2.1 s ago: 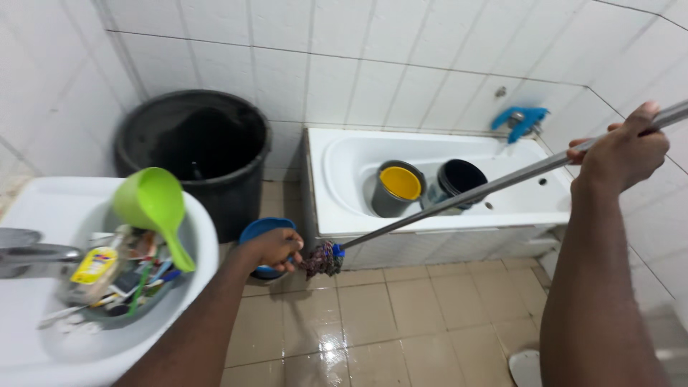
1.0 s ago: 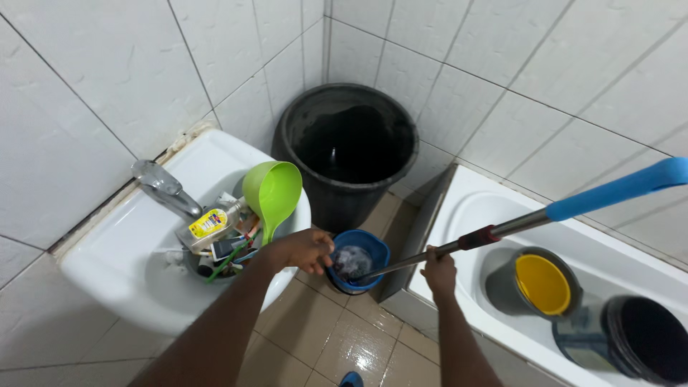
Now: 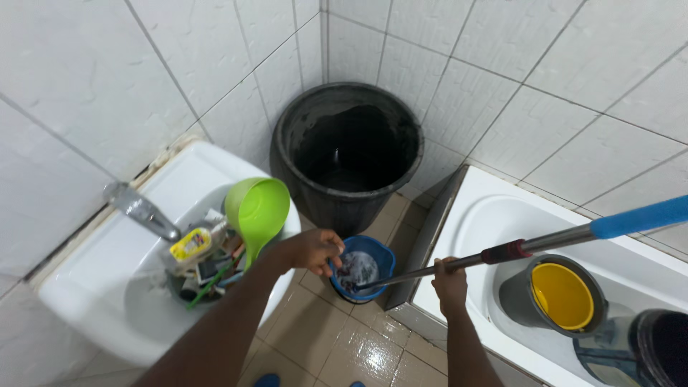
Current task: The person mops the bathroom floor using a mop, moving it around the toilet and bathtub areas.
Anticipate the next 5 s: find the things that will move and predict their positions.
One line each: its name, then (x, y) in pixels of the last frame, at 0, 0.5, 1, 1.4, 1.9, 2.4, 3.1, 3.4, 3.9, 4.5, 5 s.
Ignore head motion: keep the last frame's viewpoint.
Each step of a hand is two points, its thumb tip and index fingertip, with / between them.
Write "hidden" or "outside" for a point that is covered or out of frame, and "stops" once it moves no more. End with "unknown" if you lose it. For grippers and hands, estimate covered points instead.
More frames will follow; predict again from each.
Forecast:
string mop with blue-tipped metal handle: (462, 263) (474, 228) (512, 289) outside outside outside outside outside outside outside outside
left hand: (338, 250)/(341, 249) (311, 239)/(315, 243) (314, 256)/(317, 265) (347, 324)/(346, 329) outside outside outside outside outside outside outside
right hand: (435, 259)/(437, 263) (434, 224)/(433, 230) (474, 266)/(475, 265) outside outside unknown

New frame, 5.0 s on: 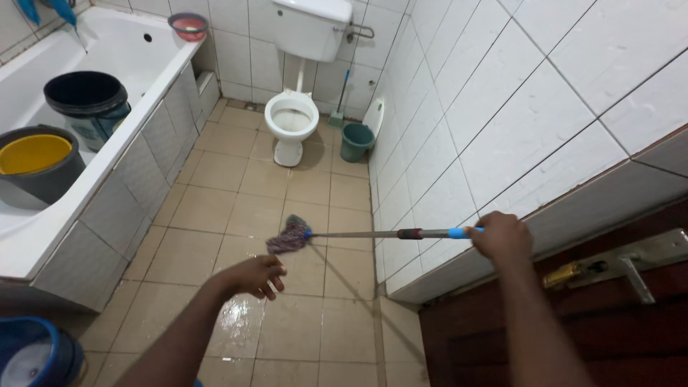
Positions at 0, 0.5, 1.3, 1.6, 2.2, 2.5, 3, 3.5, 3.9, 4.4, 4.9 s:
string mop with blue-tipped metal handle: (378, 234) (342, 217) (272, 167) (288, 175) (302, 185) (305, 162) (336, 131) (340, 135) (336, 156) (312, 203) (324, 233)
left hand: (282, 269)/(283, 273) (281, 286)/(280, 291) (231, 229)/(231, 237) (142, 224)/(150, 231) (242, 210)/(243, 218) (244, 212)/(245, 219) (244, 174)/(245, 183) (236, 178)/(237, 186) (232, 183)/(234, 191) (209, 212)/(213, 219) (182, 222)/(187, 230)
right hand: (463, 231)/(476, 230) (373, 258)/(374, 257) (243, 187)/(251, 177) (271, 213)/(283, 195) (335, 212)/(337, 206) (313, 171)/(324, 173) (342, 141)/(348, 142) (351, 162)/(356, 158) (348, 197)/(355, 195) (351, 254)/(355, 251) (425, 264)/(415, 249)

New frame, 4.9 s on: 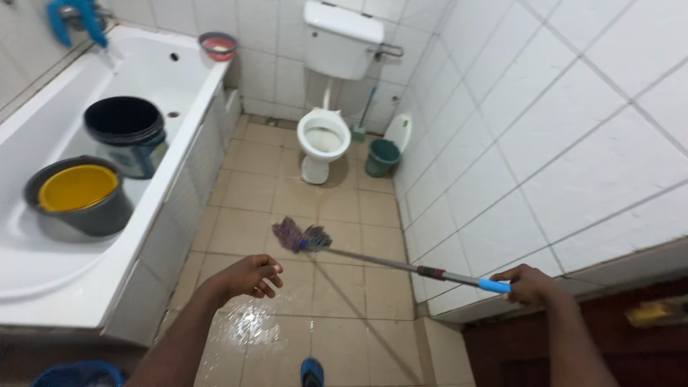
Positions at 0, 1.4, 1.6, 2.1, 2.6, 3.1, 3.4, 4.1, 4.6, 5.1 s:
string mop with blue-tipped metal handle: (392, 264) (327, 185) (320, 179) (267, 169) (291, 182) (284, 197) (250, 185) (259, 182) (247, 152) (259, 112)
left hand: (277, 269)/(278, 274) (314, 226)/(313, 231) (295, 230)/(293, 236) (215, 266)/(216, 271) (218, 255)/(219, 259) (227, 227)/(228, 229) (182, 236)/(182, 241) (165, 229)/(168, 232) (201, 200)/(204, 203) (185, 147)/(188, 152)
right hand: (507, 297)/(489, 280) (389, 197)/(378, 190) (375, 183)/(363, 173) (280, 198)/(280, 190) (340, 222)/(329, 207) (367, 194)/(356, 173) (298, 185)/(303, 177) (323, 195)/(318, 188) (296, 173)/(293, 166) (284, 148)/(284, 140)

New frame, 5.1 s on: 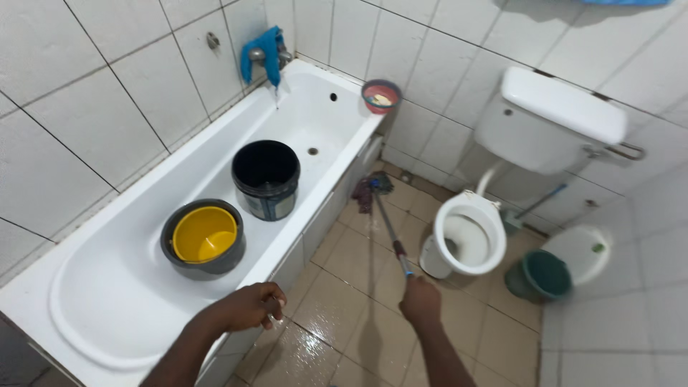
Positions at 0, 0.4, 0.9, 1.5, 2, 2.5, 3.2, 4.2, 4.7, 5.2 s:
string mop with blue-tipped metal handle: (391, 231) (401, 197) (396, 259) outside outside outside outside outside (390, 344) (415, 273)
left hand: (278, 303)/(281, 304) (288, 294)/(290, 298) (290, 316)/(293, 318) outside outside outside outside outside (323, 352)/(324, 353) (315, 303)/(315, 306)
right hand: (408, 300)/(413, 284) (412, 247)/(417, 236) (414, 342)/(419, 326) outside outside outside outside outside (389, 382)/outside (417, 308)/(417, 302)

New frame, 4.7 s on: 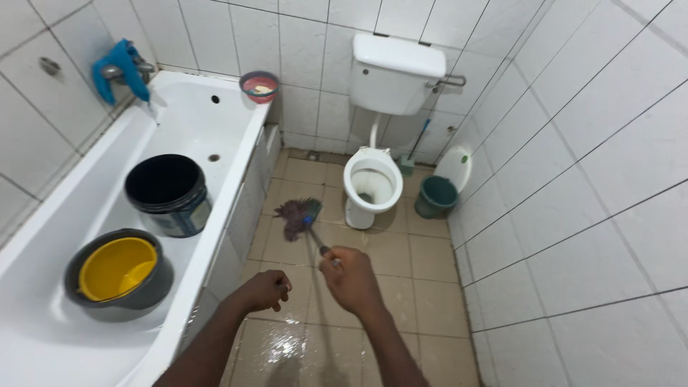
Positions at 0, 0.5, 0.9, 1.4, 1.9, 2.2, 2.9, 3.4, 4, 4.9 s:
string mop with blue-tipped metal handle: (318, 241) (329, 197) (343, 172) (349, 157) (341, 157) (345, 188) (349, 288) (389, 324) outside outside
left hand: (284, 290)/(286, 292) (265, 258)/(267, 262) (279, 214)/(279, 217) (301, 212)/(303, 213) (274, 240)/(273, 237) (256, 259)/(256, 255) (287, 327)/(289, 321) (306, 378)/(310, 378) outside outside
right hand: (324, 264)/(326, 271) (338, 221)/(337, 217) (362, 201)/(363, 198) (370, 191)/(369, 184) (350, 184)/(345, 170) (363, 238)/(365, 220) (445, 343)/(420, 312) (448, 358)/(449, 333) outside outside

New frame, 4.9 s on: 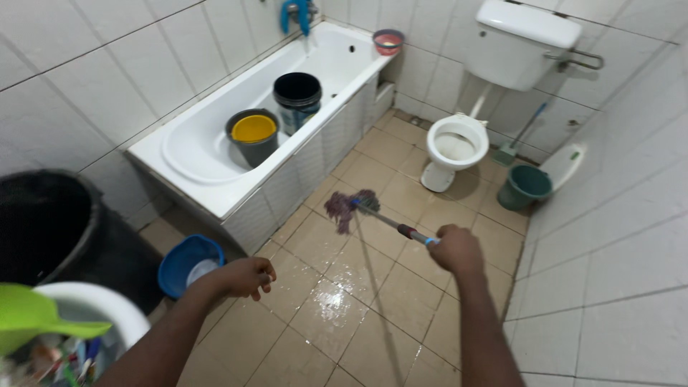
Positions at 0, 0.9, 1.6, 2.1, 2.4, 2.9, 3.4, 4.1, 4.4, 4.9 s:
string mop with blue-tipped metal handle: (389, 221) (357, 312) (291, 259) (307, 270) (306, 277) (303, 246) (322, 176) (360, 154) (358, 153) (335, 139)
left hand: (267, 280)/(272, 280) (272, 300)/(277, 303) (242, 300)/(251, 301) (231, 296)/(239, 298) (234, 289)/(242, 291) (243, 270)/(250, 273) (250, 229)/(256, 231) (259, 184)/(264, 189) (277, 164)/(282, 167) (274, 147)/(278, 152)
right hand: (432, 244)/(439, 239) outside (329, 289)/(338, 289) (337, 347)/(338, 337) (378, 333)/(379, 311) (351, 282)/(359, 271) (329, 215)/(331, 203) (375, 205)/(380, 191) (409, 199)/(403, 187) (381, 177)/(382, 167)

